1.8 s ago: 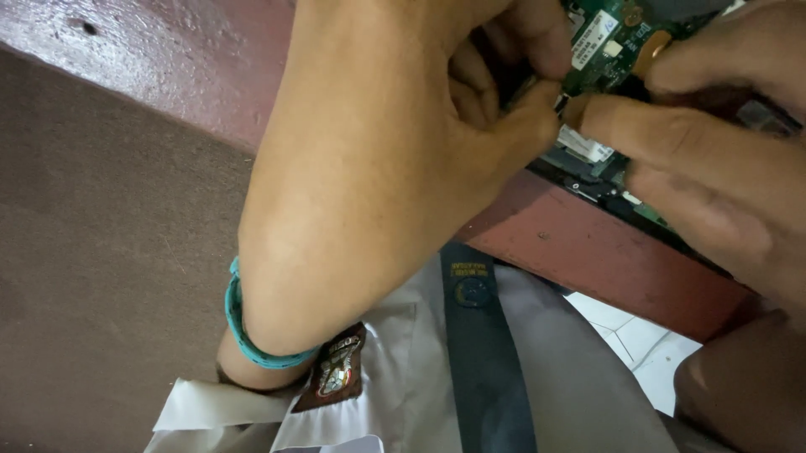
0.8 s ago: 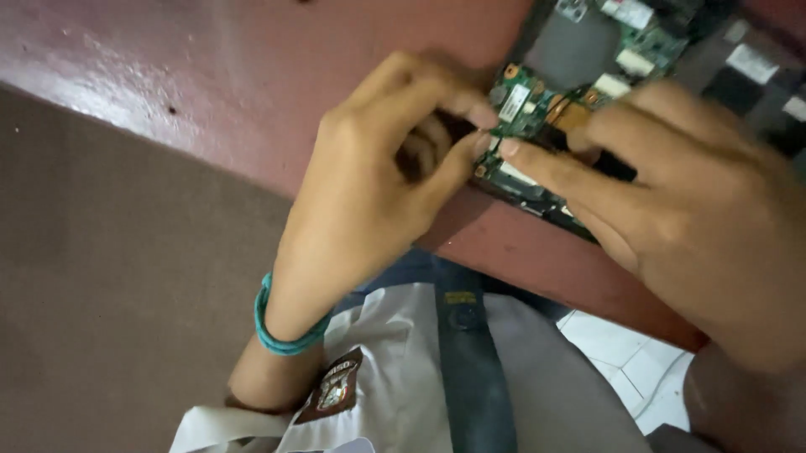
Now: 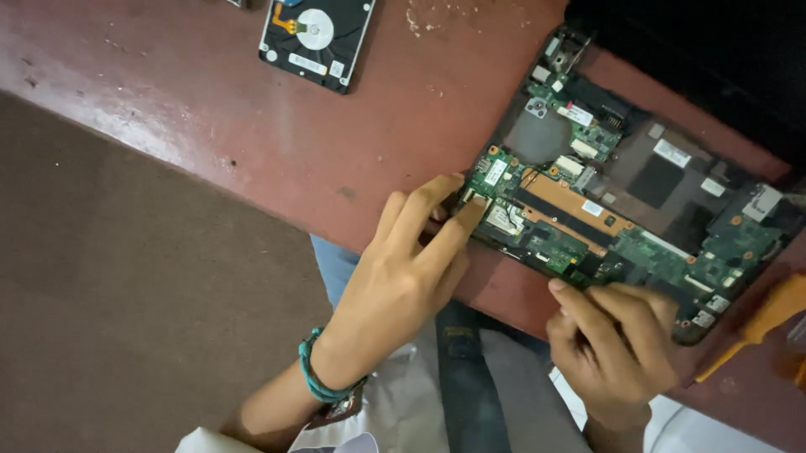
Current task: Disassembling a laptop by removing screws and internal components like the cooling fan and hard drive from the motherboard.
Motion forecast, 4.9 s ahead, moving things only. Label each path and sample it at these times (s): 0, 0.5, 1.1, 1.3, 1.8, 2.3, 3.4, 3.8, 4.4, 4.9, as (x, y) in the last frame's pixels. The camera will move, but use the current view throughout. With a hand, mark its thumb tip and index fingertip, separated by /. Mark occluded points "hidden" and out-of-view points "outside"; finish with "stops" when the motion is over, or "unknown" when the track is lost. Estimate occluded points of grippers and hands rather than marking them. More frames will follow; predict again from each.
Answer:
thin black antenna wire: (519, 208) (524, 199) (531, 189) (534, 186) (548, 172) (563, 176) (538, 179) stops
left hand: (462, 230)/(478, 208) (433, 224)/(437, 202) (527, 197)/(520, 186) (522, 188)/(522, 187) (532, 175)/(518, 183) (539, 185)/(554, 176) (524, 194)/(520, 200) (525, 190)/(518, 196) stops
right hand: (590, 294)/(555, 284) (580, 294)/(561, 286) (532, 231)/(528, 225) (545, 226)/(536, 227) (536, 232)/(543, 226) (559, 225)/(564, 224) (555, 206)/(551, 204) (561, 195)/(539, 211) (560, 194)/(541, 204) (556, 194)/(541, 204)

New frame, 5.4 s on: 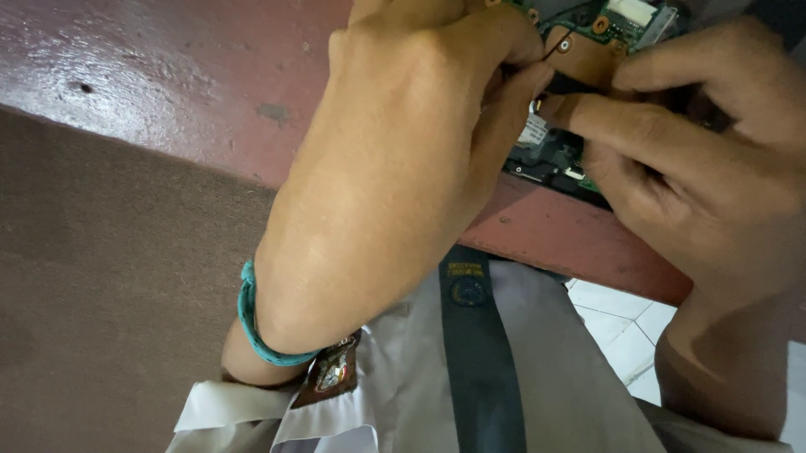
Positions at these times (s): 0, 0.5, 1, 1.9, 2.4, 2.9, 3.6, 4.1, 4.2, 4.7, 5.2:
thin black antenna wire: (557, 45) (555, 50) (555, 47) (555, 46) (560, 65) (561, 62) (546, 11) (551, 58) (552, 66) (550, 42) (558, 34)
left hand: (544, 57)/(521, 80) (562, 39)/(531, 69) (541, 42)/(510, 84) (532, 43)/(493, 107) (441, 131)/(466, 130) (461, 109)/(453, 126) (512, 90)/(525, 70) (505, 76)/(521, 72) (519, 76)/(521, 84) (537, 75)/(543, 77) (522, 68)/(532, 64)
right hand: (597, 70)/(554, 86) (577, 84)/(538, 97) (574, 93)/(531, 91) (599, 85)/(548, 98) (552, 115)/(549, 122) (589, 124)/(554, 115) (578, 111)/(553, 126) (567, 87)/(556, 103) (560, 79)/(548, 97) (564, 83)/(545, 101) (569, 71)/(530, 97)

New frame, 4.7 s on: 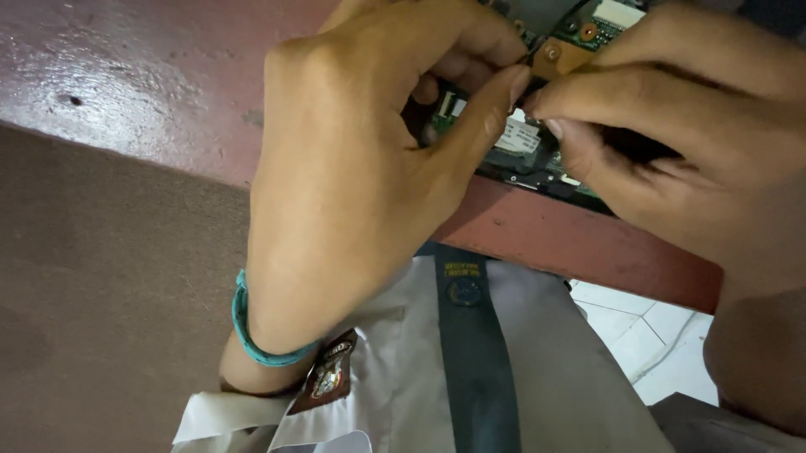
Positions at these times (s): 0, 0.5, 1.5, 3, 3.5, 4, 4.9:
thin black antenna wire: (539, 45) (546, 37) (564, 52) stops
left hand: (524, 81)/(529, 83) (509, 74)/(517, 70) (500, 96)/(518, 42) (471, 151)/(506, 83) (463, 157)/(514, 93) (459, 138)/(529, 59) (459, 115)/(477, 54)
right hand: (556, 85)/(537, 104) (561, 74)/(522, 101) (599, 89)/(581, 94) (586, 96)/(542, 31) (617, 92)/outside (688, 52)/outside (561, 343)/(546, 317)

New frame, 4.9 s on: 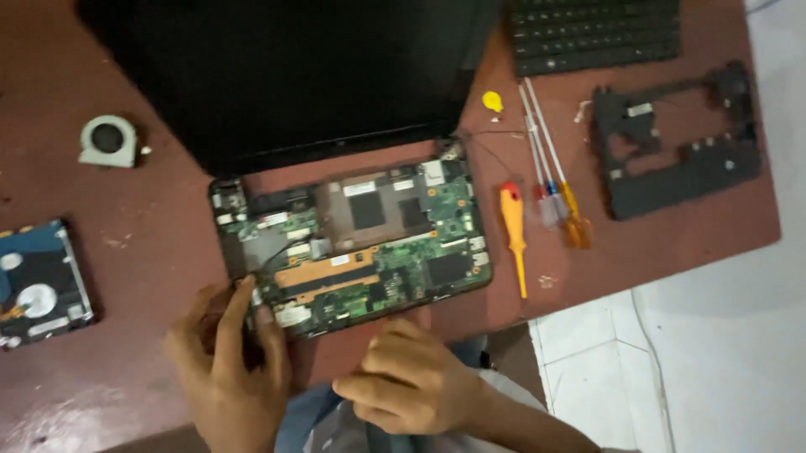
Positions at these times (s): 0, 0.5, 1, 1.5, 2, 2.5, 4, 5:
small silver cooling fan: (108, 140) (108, 140) (108, 140) (136, 169) (230, 272) (251, 250) (258, 250) (235, 261)
left hand: (257, 308)/(245, 282) (259, 318)/(263, 285) (180, 198)/(107, 155) (152, 199)/(86, 127) (244, 292)/(176, 252) (248, 281)/(214, 238) (233, 275)/(231, 247) (219, 276)/(229, 258)
right hand: (350, 389)/(342, 381) (356, 289)/(322, 249) (304, 279)/(289, 273) (314, 282)/(292, 280) (284, 269)/(269, 242) (265, 256)/(248, 224) (274, 236)/(262, 234) (283, 228)/(267, 220)

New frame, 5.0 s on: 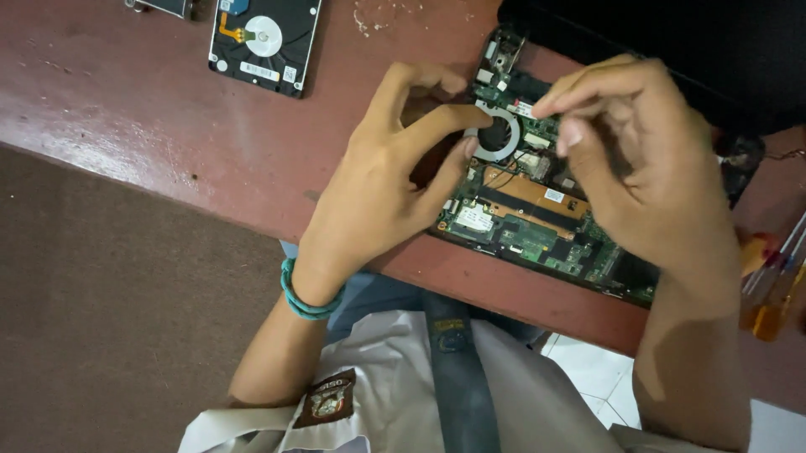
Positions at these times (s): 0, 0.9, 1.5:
thin black antenna wire: (501, 175) (509, 173) (484, 164)
left hand: (472, 140)/(487, 125) (495, 160)/(492, 153) (460, 154)/(493, 115)
right hand: (559, 129)/(555, 108) (536, 158)/(528, 155) (491, 158)/(487, 157)

